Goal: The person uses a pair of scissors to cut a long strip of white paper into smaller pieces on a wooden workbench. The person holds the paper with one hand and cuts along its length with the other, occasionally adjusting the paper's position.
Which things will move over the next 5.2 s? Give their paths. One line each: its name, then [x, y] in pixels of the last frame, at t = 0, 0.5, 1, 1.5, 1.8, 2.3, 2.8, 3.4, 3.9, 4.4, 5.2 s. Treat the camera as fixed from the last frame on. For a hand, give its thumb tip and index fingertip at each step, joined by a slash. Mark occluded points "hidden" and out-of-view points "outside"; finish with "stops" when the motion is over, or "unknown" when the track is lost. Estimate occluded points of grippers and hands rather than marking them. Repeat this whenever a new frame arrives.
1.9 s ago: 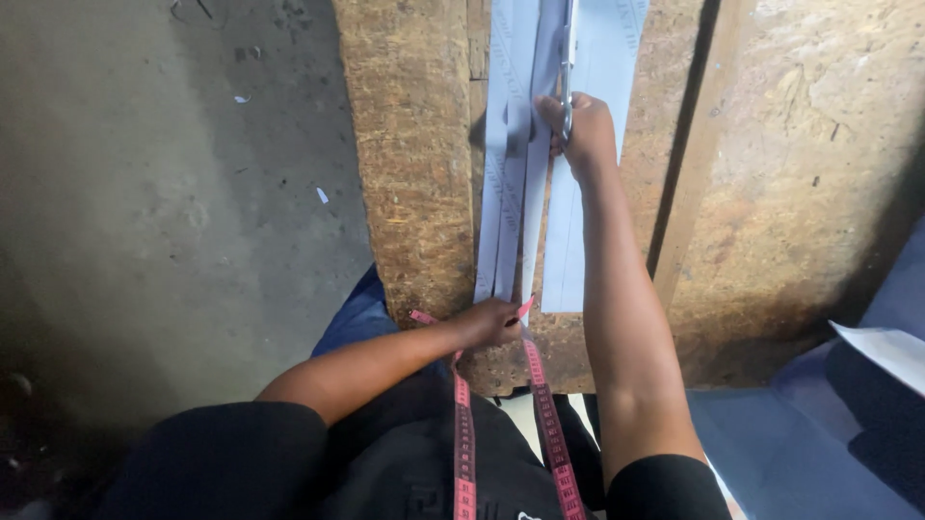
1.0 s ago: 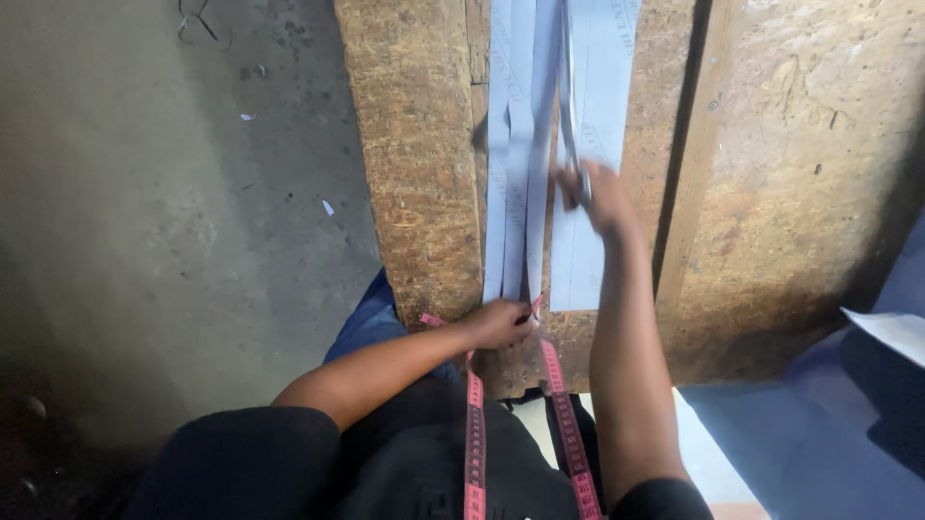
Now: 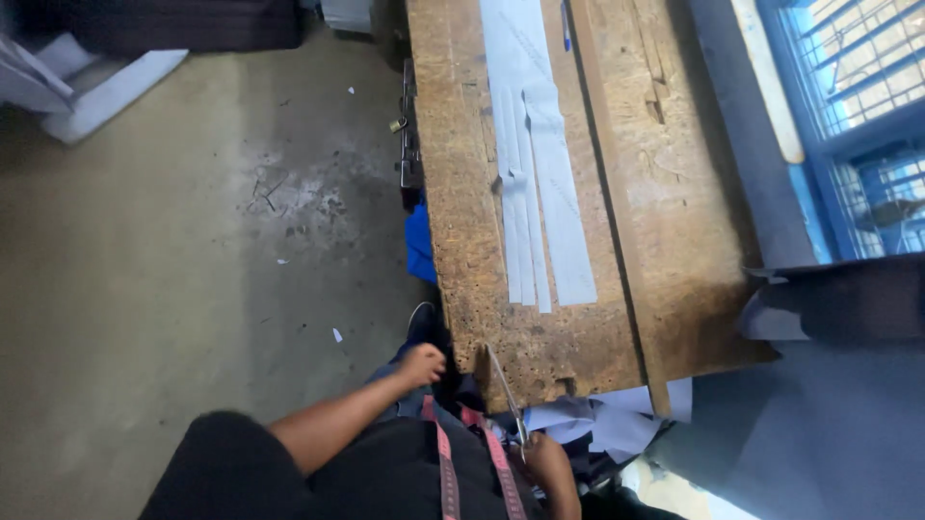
large metal scissors: [513, 409] [495, 428] [479, 390] [569, 375] [593, 354] [599, 348] [593, 353] [587, 351] [583, 358] [583, 339] [584, 305]
long white paper sheet: [529, 101] [529, 101] [529, 101] [529, 101] [529, 101] [665, 149] [690, 141] [686, 128] [686, 121] [670, 124] [663, 108]
left hand: [447, 353]/[447, 355] [361, 348]/[355, 349] [283, 290]/[280, 302] [420, 285]/[420, 285] [482, 289]/[480, 292] [568, 300]/[554, 298] [573, 303]/[568, 310] stops
right hand: [518, 447]/[528, 455] [493, 466]/[503, 469] [471, 435]/[474, 444] [554, 404]/[552, 421] [587, 383]/[593, 399] [595, 370]/[599, 382] [588, 374]/[590, 381] [580, 374]/[588, 383] [578, 383]/[586, 391] [578, 362]/[588, 372] [576, 326]/[588, 335]

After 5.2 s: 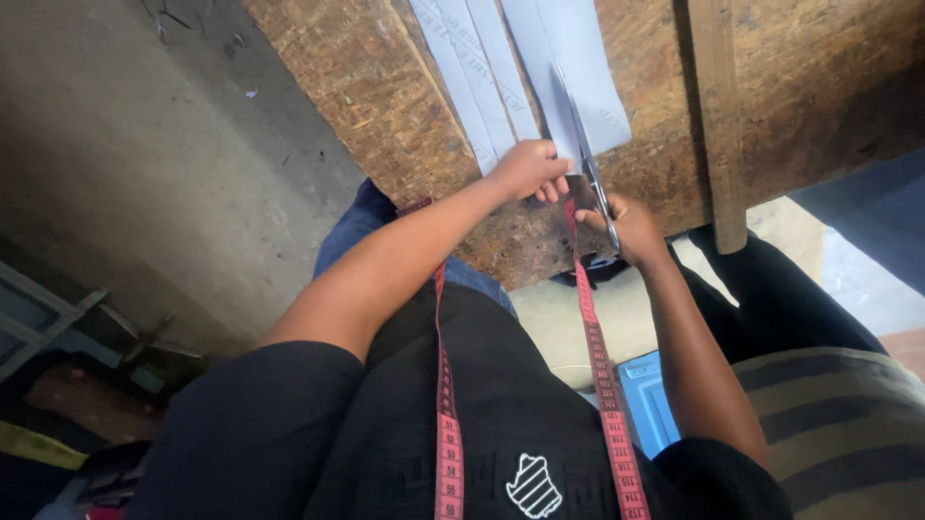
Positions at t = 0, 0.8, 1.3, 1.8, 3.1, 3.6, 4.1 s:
large metal scissors: [590, 166] [579, 135] [577, 124] [568, 104] [542, 31] outside outside
long white paper sheet: [535, 69] [506, 46] [509, 44] [501, 35] outside outside outside
left hand: [571, 165]/[562, 171] [564, 163]/[558, 172] [565, 162]/[558, 174] [554, 169]/[558, 174] [558, 178]/[553, 182] [567, 178]/[561, 177] [568, 179]/[561, 178]
right hand: [573, 214]/[595, 219] [567, 189]/[591, 196] [562, 177]/[588, 189] [554, 160]/[582, 175] [524, 99]/[552, 112] [513, 64]/[541, 77] [512, 56]/[537, 67]

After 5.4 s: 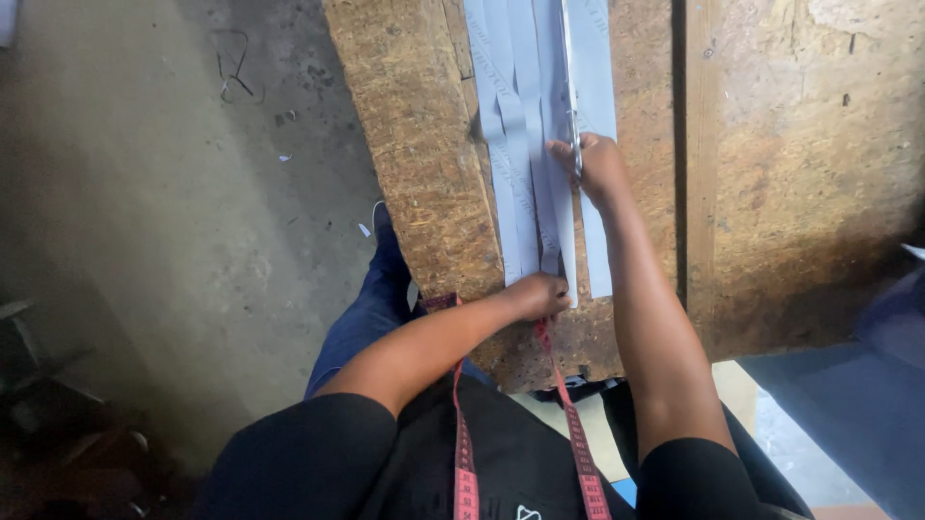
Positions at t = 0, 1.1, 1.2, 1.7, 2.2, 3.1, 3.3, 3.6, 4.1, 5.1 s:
large metal scissors: [571, 95] [565, 38] [565, 36] [565, 23] [580, 83] [577, 293] [563, 288] [518, 316] [470, 277] [479, 101]
long white paper sheet: [546, 90] [539, 60] [539, 60] [537, 31] [535, 1] outside stops
left hand: [572, 306]/[562, 305] [566, 312]/[556, 316] [567, 313]/[557, 316] [566, 311]/[555, 317] [573, 309]/[567, 310] [276, 297]/[279, 305] [249, 315]/[257, 324] [200, 311]/[206, 310] [176, 223]/[183, 236] outside
right hand: [550, 144]/[566, 158] [544, 90]/[557, 100] [543, 91]/[556, 102] [541, 81]/[553, 93] [555, 137]/[570, 145] [540, 328]/[555, 334] [524, 318]/[538, 329] [481, 315]/[483, 327] [434, 304]/[459, 316] [442, 149]/[467, 178]

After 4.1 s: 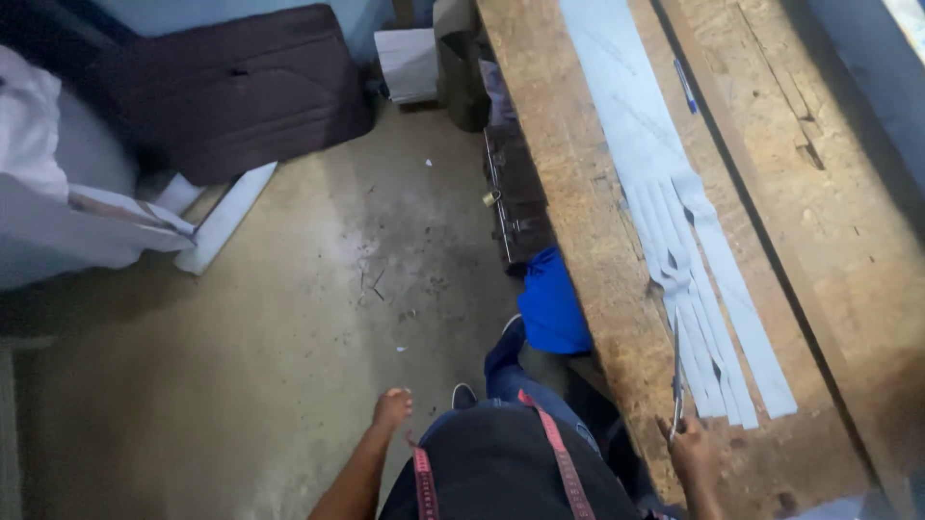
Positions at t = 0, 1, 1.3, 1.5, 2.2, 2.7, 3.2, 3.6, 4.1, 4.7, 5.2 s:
large metal scissors: [678, 383] [664, 265] [665, 256] [664, 250] [648, 216] [644, 217] [642, 203] [637, 201] [634, 173] [627, 158] [623, 151]
long white paper sheet: [653, 173] [653, 173] [653, 173] [669, 165] [673, 149] [670, 148] [661, 154] [659, 151] [657, 142] [657, 120] [649, 122]
narrow white paper strip: hidden [621, 199] [621, 199] [618, 197] [623, 194] [623, 194] [619, 204] [616, 203] [618, 198] [619, 176] [614, 178]
left hand: [412, 375]/[412, 387] [596, 211]/[592, 210] [620, 193]/[605, 193] [625, 194]/[610, 197] [629, 186]/[626, 195] [629, 188]/[624, 198] [622, 199]/[618, 209] [621, 199]/[618, 207] [620, 196]/[619, 204] [625, 180]/[625, 187] [621, 185]/[623, 193]
right hand: [656, 408]/[671, 422] [655, 290]/[667, 309] [658, 277]/[668, 297] [666, 275]/[678, 291] [651, 235]/[659, 246] [643, 237]/[656, 246] [640, 220]/[653, 232] [634, 216]/[647, 228] [629, 189]/[641, 205] [622, 175]/[636, 188] [620, 169]/[634, 178]

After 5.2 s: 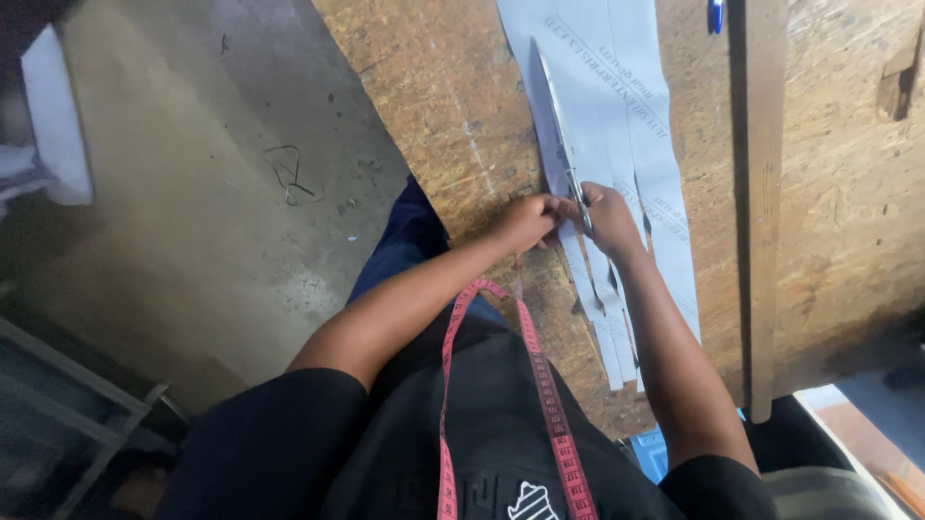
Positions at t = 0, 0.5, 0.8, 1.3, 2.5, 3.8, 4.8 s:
large metal scissors: [567, 150] [560, 119] [553, 95] [545, 82] outside outside outside
long white paper sheet: [610, 123] [612, 109] [609, 94] [607, 80] [605, 32] [611, 21] outside
narrow white paper strip: [554, 173] [550, 155] [546, 138] [539, 125] [530, 114] [526, 100] [522, 77]
left hand: [558, 209]/[562, 214] [560, 213]/[564, 212] [562, 215]/[563, 214] [556, 218]/[555, 223] [552, 217]/[550, 227] [548, 217]/[541, 232] [550, 223]/[540, 242]
right hand: [555, 198]/[575, 209] [543, 172]/[567, 185] [534, 150]/[559, 163] [527, 135]/[553, 149] [501, 53]/[530, 68] outside/[511, 5] outside

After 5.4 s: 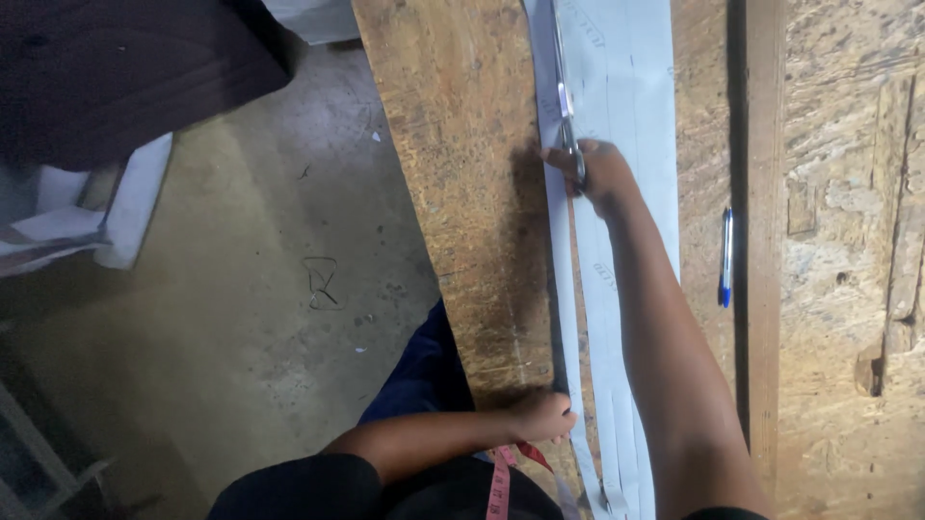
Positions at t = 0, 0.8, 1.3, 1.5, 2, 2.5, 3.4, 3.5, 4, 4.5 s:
large metal scissors: [565, 101] [554, 51] [559, 36] [551, 17] outside outside [573, 229] [576, 249] [563, 456] outside
long white paper sheet: [630, 238] [623, 236] [621, 235] [616, 238] [618, 234] [615, 237] [656, 195] stops
narrow white paper strip: [562, 274] [559, 259] [560, 251] [560, 253] [559, 243] [557, 245] [457, 337] [415, 326] [46, 506] outside
left hand: [573, 413]/[559, 428] [572, 417]/[562, 435] [571, 418]/[562, 435] [571, 421]/[561, 437] [572, 420]/[556, 427] [567, 424]/[557, 437] [457, 339]/[462, 337] [412, 322]/[420, 323] [42, 514]/[33, 498] outside
right hand: [542, 153]/[569, 168] [532, 107]/[566, 118] [533, 92]/[569, 106] [530, 73]/[555, 90] [529, 63]/[556, 73] [531, 50]/[548, 62] [555, 279]/[571, 283] [557, 307]/[568, 308] [551, 498]/[558, 480] outside

